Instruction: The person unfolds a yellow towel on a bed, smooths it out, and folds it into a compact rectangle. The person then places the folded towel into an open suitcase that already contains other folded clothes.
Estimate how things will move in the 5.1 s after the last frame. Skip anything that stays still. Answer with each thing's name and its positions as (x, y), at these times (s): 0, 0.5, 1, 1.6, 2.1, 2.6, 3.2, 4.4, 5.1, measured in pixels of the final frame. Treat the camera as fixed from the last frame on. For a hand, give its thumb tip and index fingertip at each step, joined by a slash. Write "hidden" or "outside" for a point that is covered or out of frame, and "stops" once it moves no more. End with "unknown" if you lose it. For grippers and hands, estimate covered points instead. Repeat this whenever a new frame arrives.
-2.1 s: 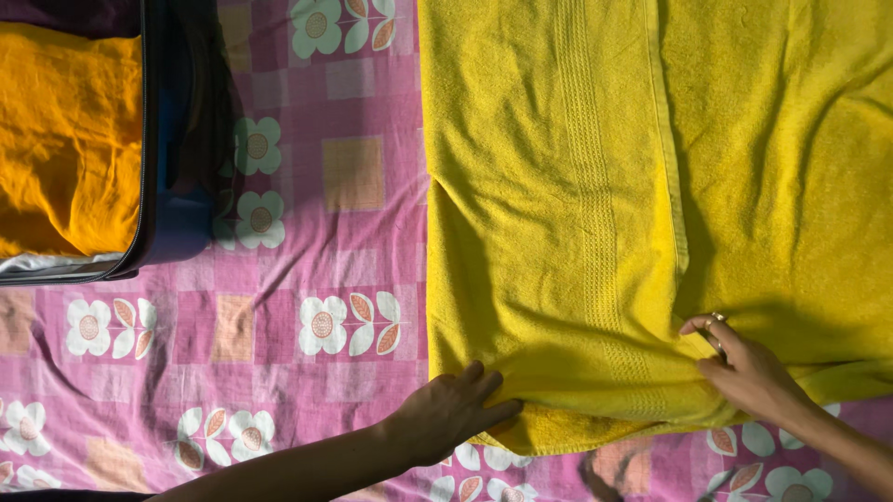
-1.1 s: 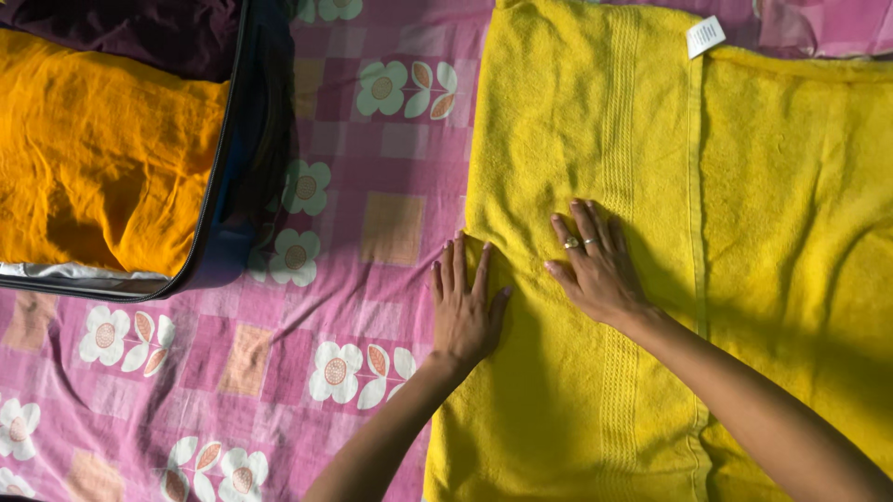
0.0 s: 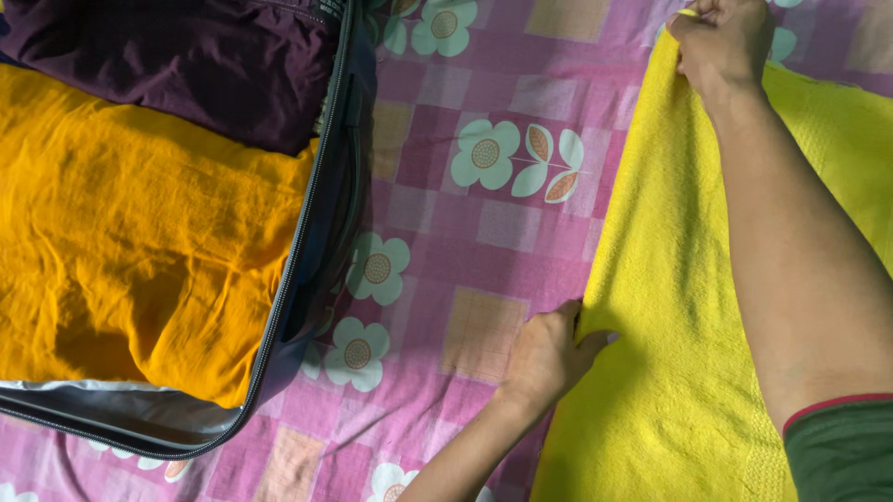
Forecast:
yellow towel: (705, 307) (690, 325) (566, 371) (656, 436) (719, 459) (722, 477) outside (800, 419) (852, 348)
left hand: (616, 338)/(583, 315) (593, 317)/(574, 307) (461, 283)/(448, 277) (471, 466)/(448, 427) outside/(437, 443) outside outside outside (680, 426)/(675, 351)
right hand: (663, 28)/(682, 24) (689, 57)/(710, 33) (482, 163)/(507, 133) (502, 378)/(514, 298) outside/(511, 443) outside outside outside (718, 395)/(730, 324)

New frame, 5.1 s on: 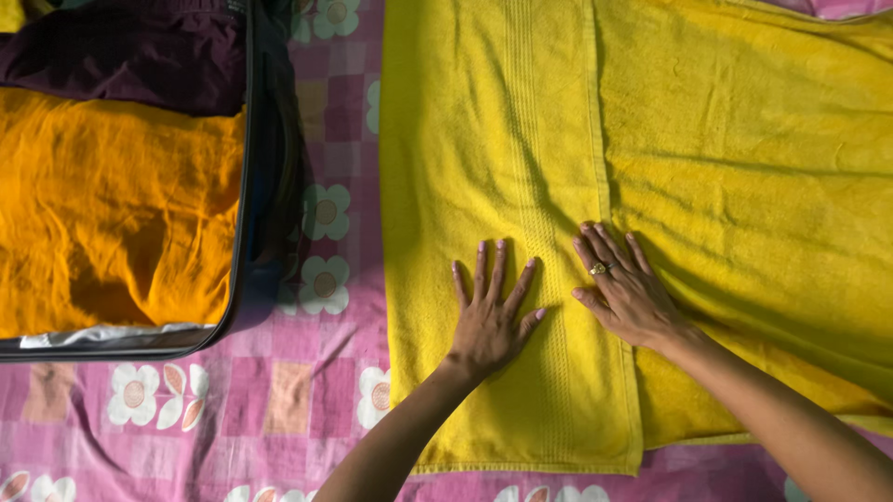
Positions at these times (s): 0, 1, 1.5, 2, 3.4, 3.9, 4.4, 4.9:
yellow towel: (649, 223) (641, 213) (652, 206) (667, 196) (727, 114) (784, 128) (796, 104) (787, 95)
right hand: (582, 287)/(583, 234) (788, 66)/(828, 20) unknown

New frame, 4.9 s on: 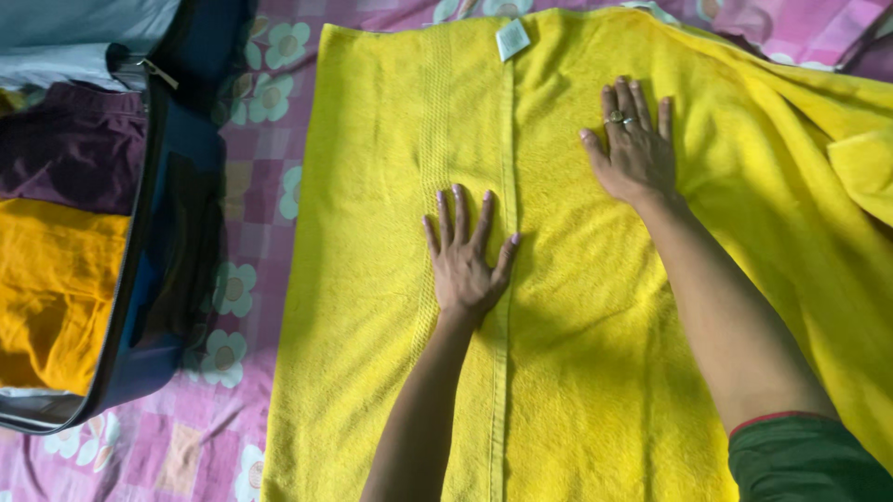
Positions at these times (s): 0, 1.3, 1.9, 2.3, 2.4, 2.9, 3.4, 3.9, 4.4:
yellow towel: (600, 272) (610, 292) (565, 281) (559, 271) (557, 271) (582, 281) (575, 279) (535, 278) (468, 276)
left hand: (519, 237)/(489, 191) (569, 287)/(569, 246) outside/(667, 399) outside/(693, 493) outside (681, 435)/(699, 402) (543, 344)/(520, 291) (377, 298)/(329, 266) (367, 355)/(314, 325)
right hand: (588, 132)/(614, 86) (654, 322)/(694, 276) (636, 369)/(640, 311) (745, 340)/(751, 305) (772, 327)/(794, 292) (653, 295)/(670, 251) (506, 278)/(498, 236) (471, 246)/(478, 236) (318, 202)/(319, 163)

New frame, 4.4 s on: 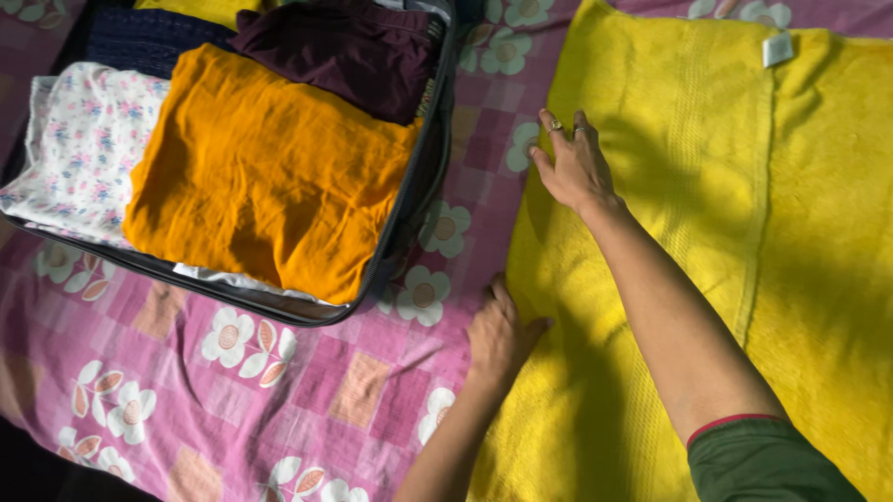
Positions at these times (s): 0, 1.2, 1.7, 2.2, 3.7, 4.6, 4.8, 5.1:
yellow towel: (712, 272) (798, 288) outside outside (694, 269) (706, 331) (719, 344) (722, 355)
left hand: (551, 323)/(500, 277) (760, 398)/(750, 328) outside outside (538, 321)/(520, 308) (491, 382)/(466, 352) (501, 414)/(463, 360) (486, 420)/(453, 364)
right hand: (536, 152)/(548, 111) (750, 128)/(780, 77) outside outside (613, 127)/(626, 114) (593, 293)/(590, 238) (602, 393)/(588, 325) (630, 499)/(603, 439)

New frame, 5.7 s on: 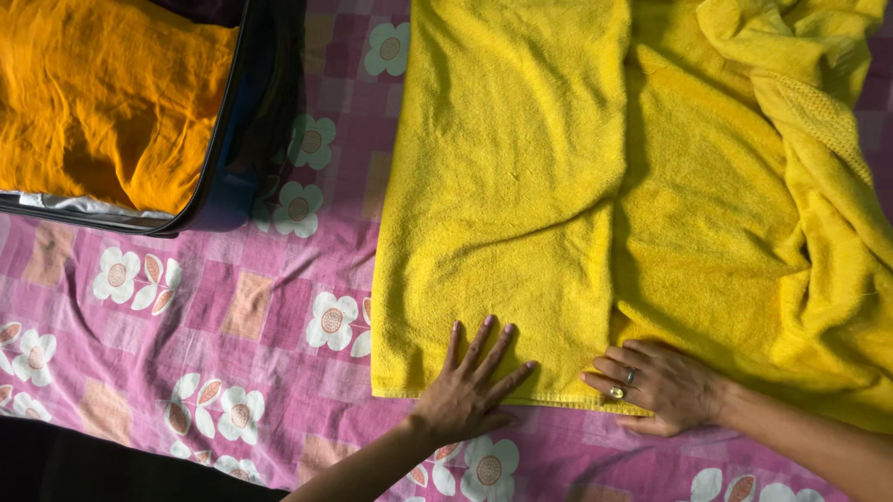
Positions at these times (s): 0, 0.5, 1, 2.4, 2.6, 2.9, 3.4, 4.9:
yellow towel: (628, 209) (635, 194) (649, 168) (591, 121) (609, 104) (643, 99) (625, 100) (606, 124)
left hand: (512, 405)/(534, 357) (536, 415)/(526, 389) (530, 187)/(510, 142) outside outside outside (747, 47)/(731, 4) outside/(820, 32)
right hand: (619, 417)/(594, 378) (615, 416)/(603, 402) (583, 147)/(597, 99) unknown

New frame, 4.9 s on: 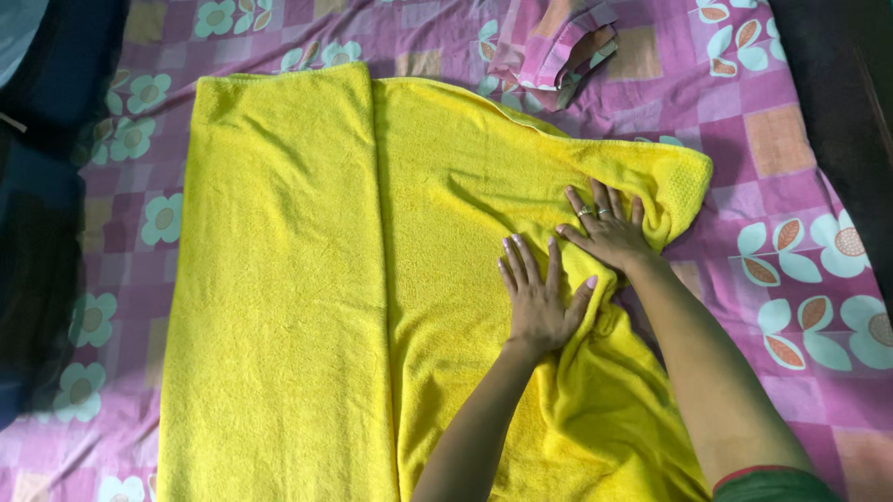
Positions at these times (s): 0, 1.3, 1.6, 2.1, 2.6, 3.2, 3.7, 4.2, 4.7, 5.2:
yellow towel: (412, 300) (400, 305) (446, 287) (459, 285) (462, 299) (444, 303) (456, 288) (441, 296) (471, 304) (491, 304)
left hand: (598, 284)/(549, 236) (593, 309)/(580, 296) (728, 342)/(727, 340) (784, 423)/(739, 344) (767, 468)/(741, 395) (682, 372)/(697, 351) (686, 491)/(683, 421) (711, 464)/(706, 443) outside outside/(496, 480)
right hand: (561, 231)/(572, 188) (636, 129)/(638, 117) (754, 107)/(784, 54) (733, 155)/(735, 122) (644, 132)/(657, 110) (641, 232)/(653, 185) (671, 276)/(686, 232) (702, 290)/(712, 289) (725, 324)/(726, 309) outside/(568, 497)

